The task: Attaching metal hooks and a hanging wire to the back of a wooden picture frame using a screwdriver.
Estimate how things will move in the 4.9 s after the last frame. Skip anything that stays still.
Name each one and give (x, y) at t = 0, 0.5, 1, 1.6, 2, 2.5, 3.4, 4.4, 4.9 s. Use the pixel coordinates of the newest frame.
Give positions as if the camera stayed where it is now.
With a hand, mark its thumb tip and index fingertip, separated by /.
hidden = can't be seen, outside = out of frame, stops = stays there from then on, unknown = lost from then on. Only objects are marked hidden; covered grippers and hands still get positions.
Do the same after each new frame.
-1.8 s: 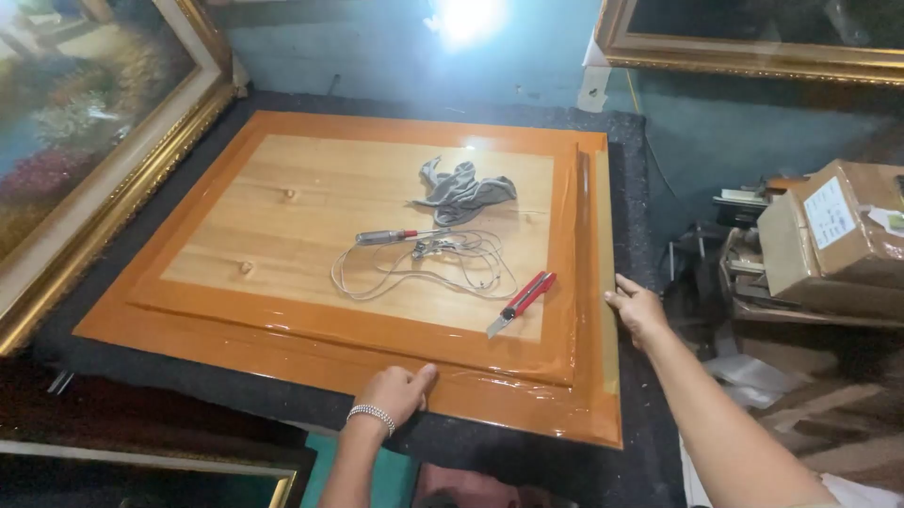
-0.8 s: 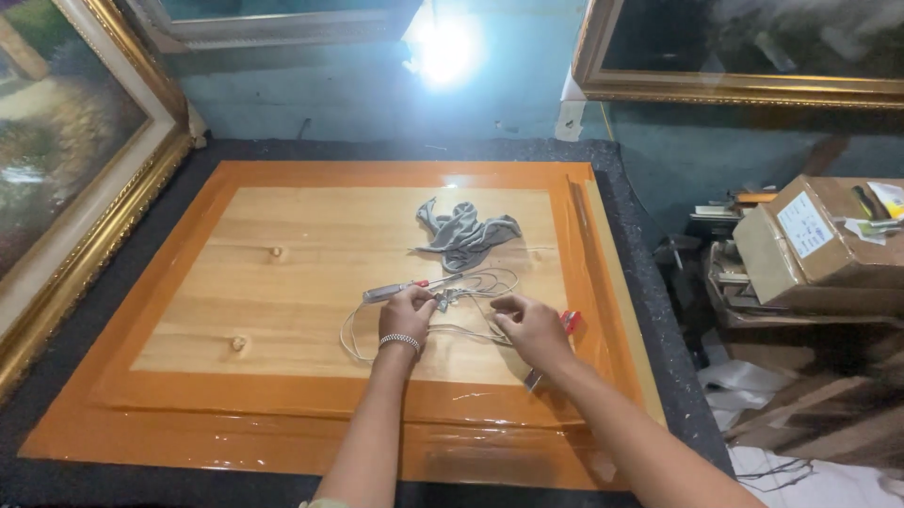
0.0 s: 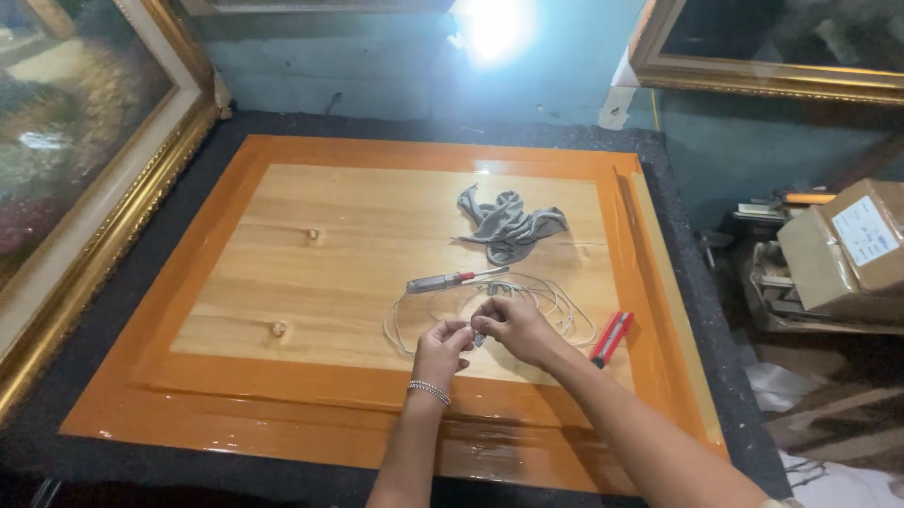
screwdriver with clear handle and red collar: (448, 281) (443, 282) (509, 273) (524, 277) (530, 279) (570, 293) (698, 310) (752, 338) (775, 339)
white hanging cord: (487, 310) (456, 317) (448, 313) (459, 312) (460, 313) (456, 316) (533, 295) (520, 319) (515, 316)
small metal hook: (477, 334) (433, 330) (497, 282) (506, 283) (513, 285) (562, 301) (669, 341) (672, 332) (674, 327)
left hand: (472, 332)/(471, 327) (427, 322)/(428, 324) (499, 270)/(496, 269) (503, 274)/(500, 270) (510, 272)/(506, 270) (562, 289)/(559, 289) (674, 328)/(664, 327) (677, 319)/(677, 317) (681, 319)/(685, 318)
right hand: (474, 321)/(474, 317) (461, 278)/(463, 276) (521, 291)/(531, 306) (604, 273)/(589, 277) (581, 285)/(570, 284) (584, 295)/(573, 273) (684, 337)/(704, 323) (793, 359)/(779, 336) (821, 355)/(800, 336)

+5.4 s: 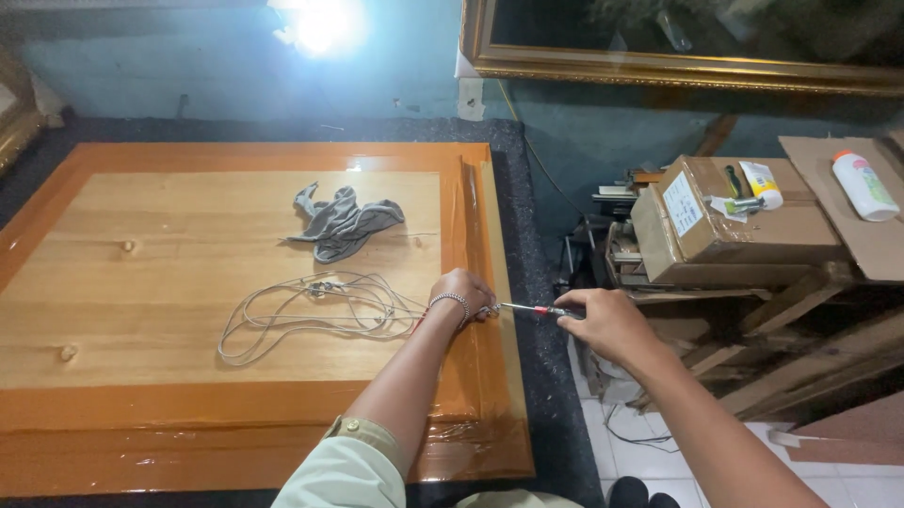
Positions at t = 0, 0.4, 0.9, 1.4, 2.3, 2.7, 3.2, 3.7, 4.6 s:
screwdriver with clear handle and red collar: (544, 309) (541, 310) (543, 306) (544, 310) (542, 303) (533, 294) (541, 297) (540, 297) (524, 292)
right hand: (562, 326)/(556, 312) (560, 325)/(553, 309) (561, 318)/(557, 305) (564, 315)/(560, 303) (559, 312)/(560, 300) (556, 302)/(547, 283) (566, 302)/(562, 283) (565, 306)/(558, 286) (541, 291)/(528, 285)

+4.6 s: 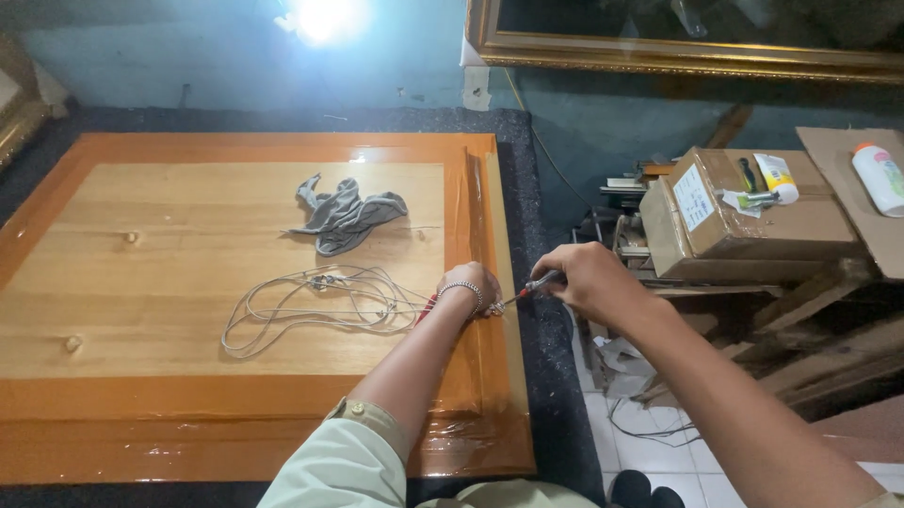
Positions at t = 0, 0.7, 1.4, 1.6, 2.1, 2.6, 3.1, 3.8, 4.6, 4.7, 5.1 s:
screwdriver with clear handle and red collar: (530, 289) (516, 289) (515, 286) (510, 285) (512, 288) (509, 285) (515, 285) stops
left hand: (504, 298)/(499, 298) (494, 298)/(487, 294) (482, 332)/(486, 319) (482, 328)/(494, 318) (489, 323)/(494, 314) (490, 327)/(495, 314) (493, 329)/(496, 315) stops
right hand: (547, 289)/(534, 283) (506, 268)/(541, 275) (510, 281)/(511, 258) (510, 281)/(517, 282) (512, 283)/(517, 284) (509, 278)/(511, 280) (515, 272)/(525, 280) (536, 281)/(516, 268) (524, 263)/(544, 276) (516, 273)/(549, 264) (511, 258)/(534, 256)

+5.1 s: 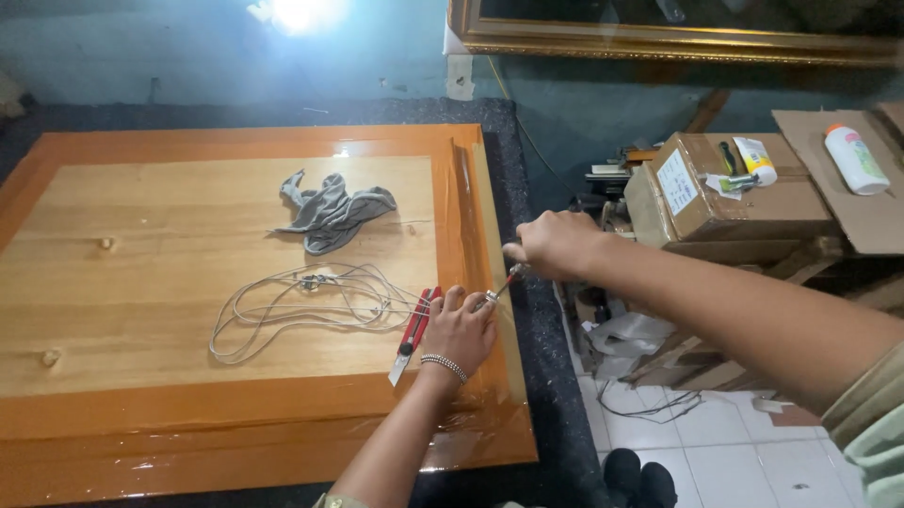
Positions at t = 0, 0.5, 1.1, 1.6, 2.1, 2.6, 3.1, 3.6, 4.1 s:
right hand: (505, 249)/(527, 245) (508, 272)/(518, 245) (532, 272)/(526, 276) (513, 264)/(515, 265) (543, 263)/(543, 257) (513, 256)/(533, 263) (526, 254)/(542, 254) (524, 270)/(527, 251) (524, 271)/(531, 246)

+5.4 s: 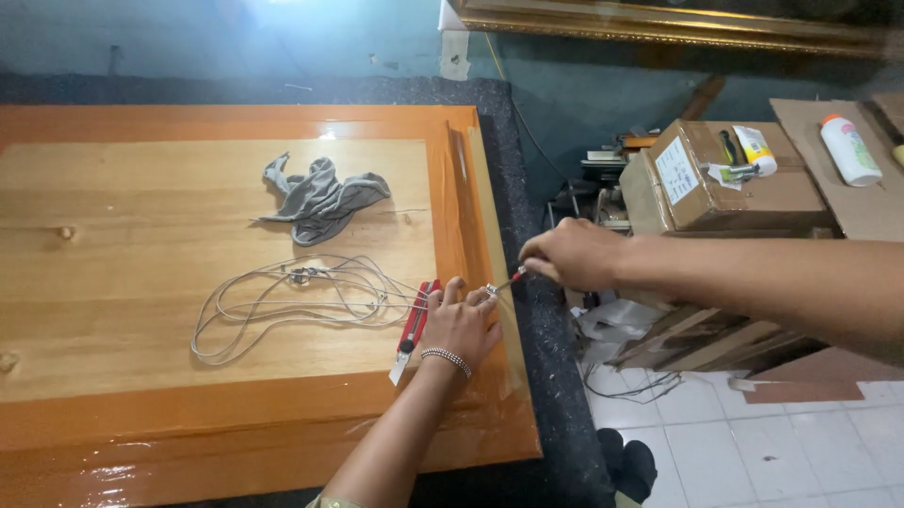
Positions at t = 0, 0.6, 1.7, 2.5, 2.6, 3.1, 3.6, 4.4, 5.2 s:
left hand: (497, 323)/(495, 303) (499, 324)/(492, 299) (497, 325)/(494, 302) (495, 330)/(493, 306) (495, 329)/(493, 306) (495, 329)/(494, 305) (497, 331)/(493, 304) (499, 333)/(497, 307) (460, 309)/(462, 310)
right hand: (525, 261)/(520, 261) (526, 256)/(528, 264) (515, 256)/(509, 255) (520, 262)/(530, 265) (529, 278)/(521, 256) (518, 266)/(520, 266) (527, 273)/(521, 270) (533, 259)/(532, 257) (532, 304)/(519, 304)

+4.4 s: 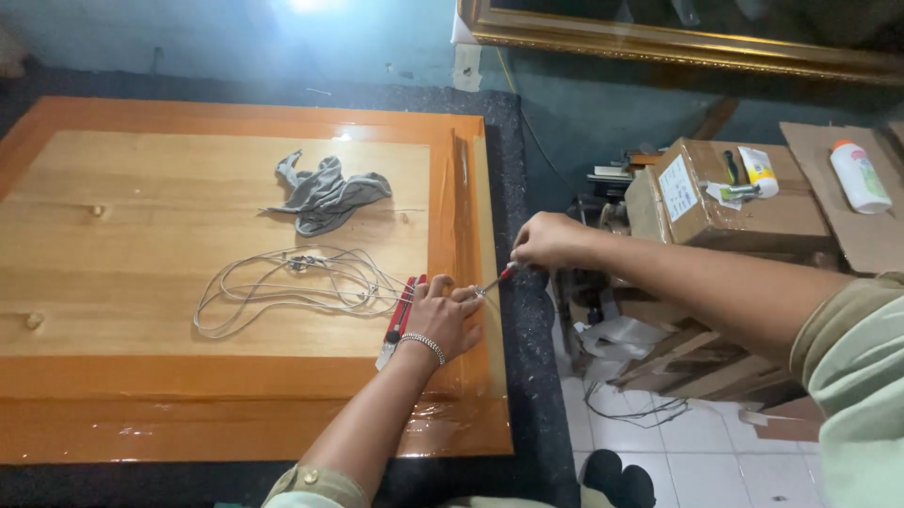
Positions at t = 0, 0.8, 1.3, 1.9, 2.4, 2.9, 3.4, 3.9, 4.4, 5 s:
screwdriver with clear handle and red collar: (508, 271) (492, 271) (462, 276) (490, 285) (522, 291) (521, 281) (519, 279) (517, 279) (503, 272) (496, 270)
left hand: (479, 330)/(480, 305) (439, 301)/(441, 303) (274, 277)/(275, 280) (283, 241)/(287, 247) (461, 311)/(472, 301) (470, 306)/(475, 298) (472, 305)/(476, 298) (470, 305)/(478, 297) (470, 308)/(474, 298) (468, 313)/(473, 305)
right hand: (512, 259)/(514, 258) (505, 300)/(494, 300) (470, 297)/(459, 296) (497, 308)/(493, 301) (545, 299)/(543, 284) (545, 283)/(541, 272) (543, 281)/(541, 270) (540, 277)/(540, 280) (519, 276)/(509, 274) (523, 257)/(502, 267)

